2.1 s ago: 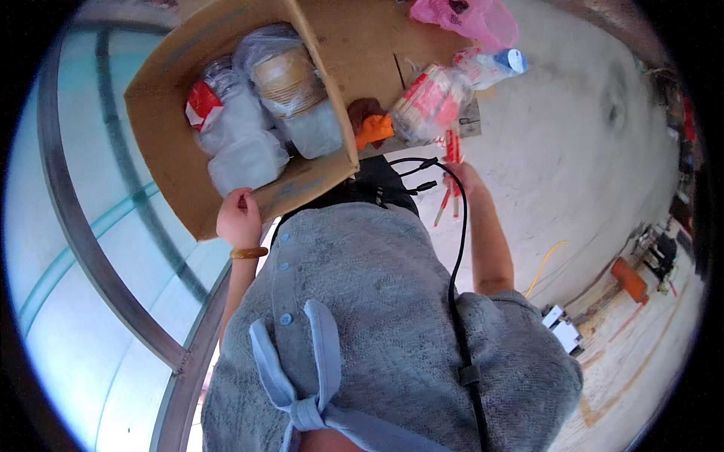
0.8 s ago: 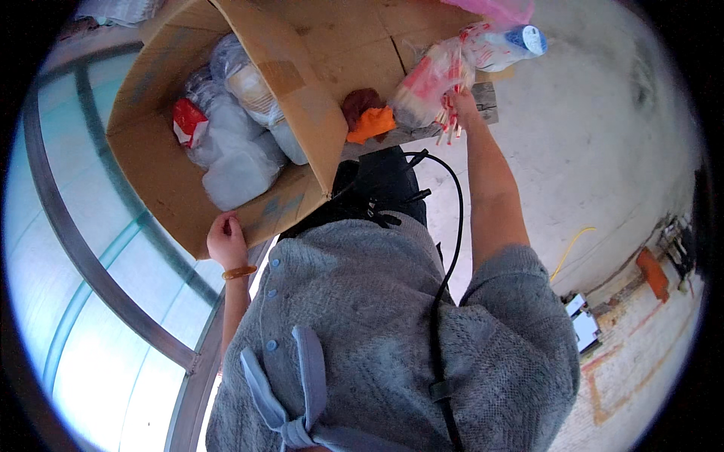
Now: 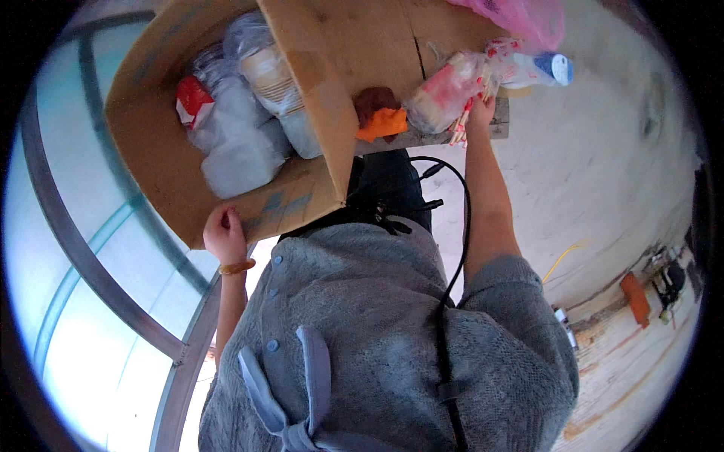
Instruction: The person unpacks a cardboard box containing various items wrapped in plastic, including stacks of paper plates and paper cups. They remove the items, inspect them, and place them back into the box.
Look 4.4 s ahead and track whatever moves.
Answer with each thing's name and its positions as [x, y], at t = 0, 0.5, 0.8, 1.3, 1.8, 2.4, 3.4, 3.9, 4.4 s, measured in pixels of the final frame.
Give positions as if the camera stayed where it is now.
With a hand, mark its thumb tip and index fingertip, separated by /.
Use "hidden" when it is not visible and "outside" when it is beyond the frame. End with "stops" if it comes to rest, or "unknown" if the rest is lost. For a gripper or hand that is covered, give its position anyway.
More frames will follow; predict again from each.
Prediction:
small red and white packet: [192, 102] [192, 102] [192, 102] [172, 97] hidden outside outside stops
bagged stack of brown paper bowls: [265, 68] [265, 68] [265, 68] [265, 68] [265, 68] [265, 68] [265, 68] [289, 59] [269, 72]
right hand: [475, 93]/[483, 89] [492, 36]/[488, 23] [185, 88]/[176, 75] [184, 103]/[178, 94] unknown

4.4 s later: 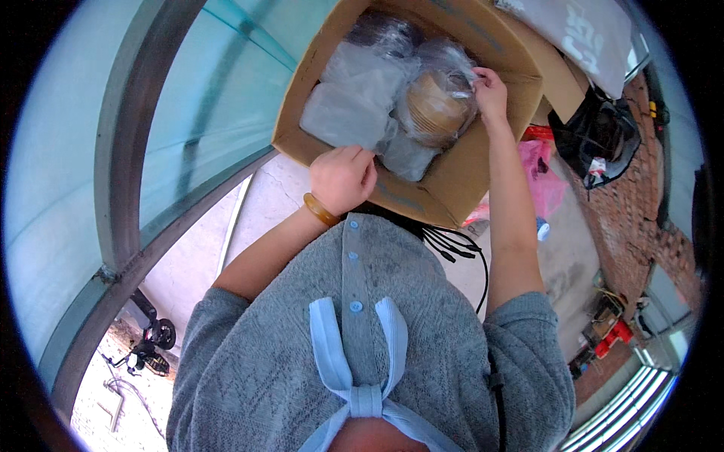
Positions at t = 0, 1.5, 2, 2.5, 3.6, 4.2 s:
bagged stack of brown paper bowls: [438, 98] [569, 164] [566, 203] [504, 160] [518, 148] [518, 148]
bagged stack of rectangular plastic containers: [407, 156] [407, 156] [407, 156] [407, 156] [403, 144] [561, 194]
left hand: [370, 163]/[369, 160] [518, 138]/[517, 122] [542, 209]/[546, 196] [441, 194]/[459, 175] [338, 132]/[335, 126] [341, 133]/[338, 125]
right hand: [473, 79]/[469, 73] [660, 182]/[649, 173] [606, 178]/[600, 176] [540, 152]/[545, 143] [406, 130]/[415, 124] [591, 244]/[597, 225]

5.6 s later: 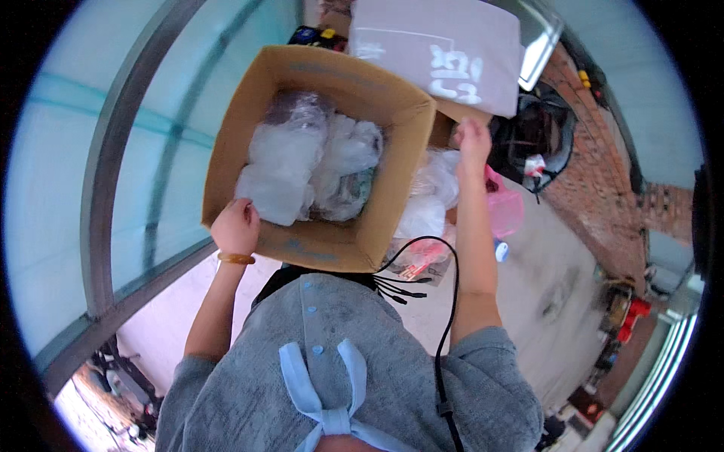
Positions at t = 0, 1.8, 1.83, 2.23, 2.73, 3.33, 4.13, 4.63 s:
bagged stack of round clear lids: [299, 111] [290, 111] [290, 111] [304, 116] [344, 132] [507, 205] [453, 179] [457, 183]
right hand: [464, 121]/[466, 118] [314, 120]/[317, 109] [317, 117]/[320, 108] [330, 107]/[332, 105] [419, 93]/[417, 82] [567, 198]/[563, 189] [481, 186]/[481, 183] [479, 190]/[490, 195]

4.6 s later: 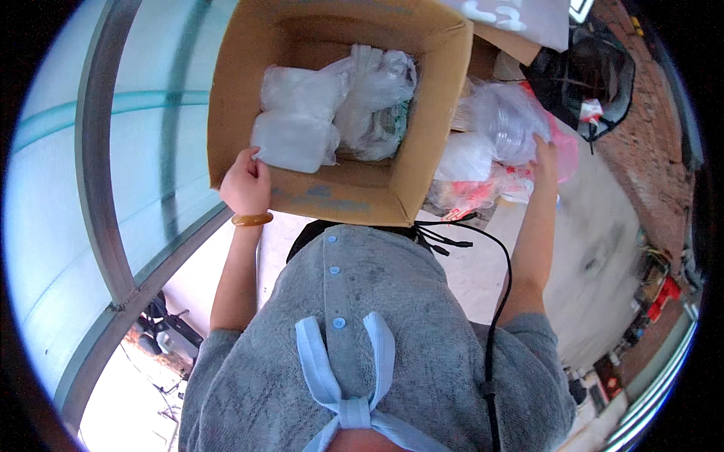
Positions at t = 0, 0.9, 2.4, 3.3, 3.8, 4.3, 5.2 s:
bagged stack of round clear lids: [507, 121] [518, 152] stops
rubber-banded bundle of white bags: [360, 79] [360, 79] [355, 117] [386, 82] [431, 53] [497, 99] [352, 112]
translucent plastic carrier bag: [387, 81] [387, 81] [366, 174] [345, 204] [254, 157] [270, 153] [165, 209]
left hand: [258, 161]/[257, 151] [259, 158]/[259, 151] [365, 150]/[366, 151] [332, 163]/[335, 149] [212, 164]/[217, 123] [221, 160]/[225, 135] [156, 236]/[203, 173]
right hand: [533, 132]/[544, 138] [444, 51]/[448, 34] [338, 195]/[347, 187] [367, 100]/[368, 92] [379, 104]/[388, 78] [452, 187]/[466, 94] [322, 234]/[332, 186]

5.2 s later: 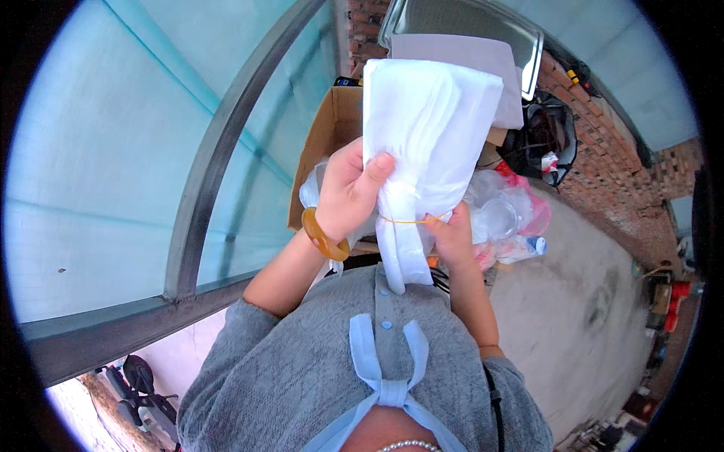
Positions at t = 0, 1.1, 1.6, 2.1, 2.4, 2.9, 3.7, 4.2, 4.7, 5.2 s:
rubber-banded bundle of white bags: [419, 164] [414, 167] [432, 168] [408, 181] [461, 174] [410, 189] [342, 194] hidden hidden hidden
translucent plastic carrier bag: [316, 186] [316, 186] [316, 186] [316, 186] [316, 186] [335, 213] [357, 189] [346, 199] [355, 177] [330, 187]
left hand: [388, 154]/[401, 145] [393, 156]/[396, 128] [431, 210]/[410, 133] [399, 153]/[386, 121] [376, 182]/[342, 144] [310, 240]/[295, 231] [314, 235]/[309, 217] [305, 229]/[300, 208] [274, 223]/[270, 201] [293, 245]/[294, 228]
right hand: [417, 215]/[420, 192] [417, 204]/[417, 182] [417, 206]/[417, 186] [406, 205]/[406, 186] [455, 180]/[458, 167] [419, 208]/[416, 198] [358, 169]/[360, 165] [395, 153]/[407, 145] [406, 95]/[401, 98] [405, 126]/[403, 127]

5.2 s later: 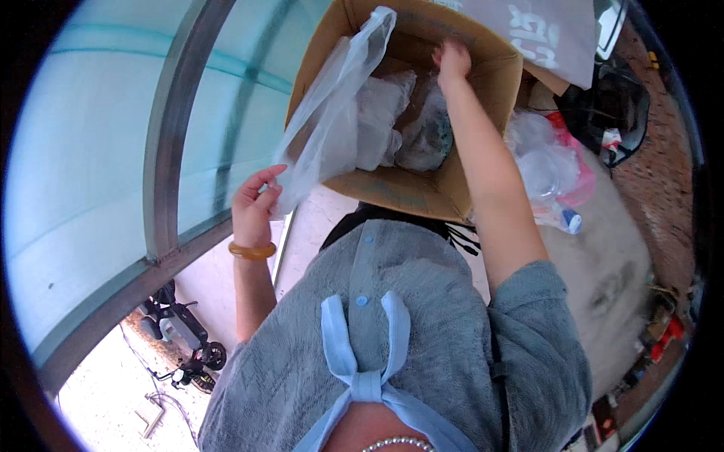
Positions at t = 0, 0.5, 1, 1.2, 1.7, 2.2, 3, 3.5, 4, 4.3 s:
translucent plastic carrier bag: [328, 119] [351, 110] [353, 106] [354, 105] [347, 110] [347, 114] [352, 110] stops
green-printed plastic bag bundle: [428, 132] [428, 120] [433, 113] [431, 121] [433, 92] [547, 160] [532, 145] [530, 153] stops
left hand: [278, 191]/[280, 169] [286, 188]/[287, 171] [287, 173]/[290, 157] [285, 172]/[287, 157] [289, 167]/[293, 155] [289, 165]/[293, 153] [289, 168]/[293, 156] [292, 177]/[296, 167] [292, 181]/[295, 176] [292, 184]/[296, 177]
right hand: [444, 45]/[442, 45] [416, 131]/[428, 128] [433, 122]/[441, 123] [438, 126]/[448, 126] [456, 97]/[458, 92] [578, 153]/[569, 139] [534, 139]/[546, 137] [425, 94]/[438, 93] [431, 118]/[436, 119] [434, 107]/[451, 101]

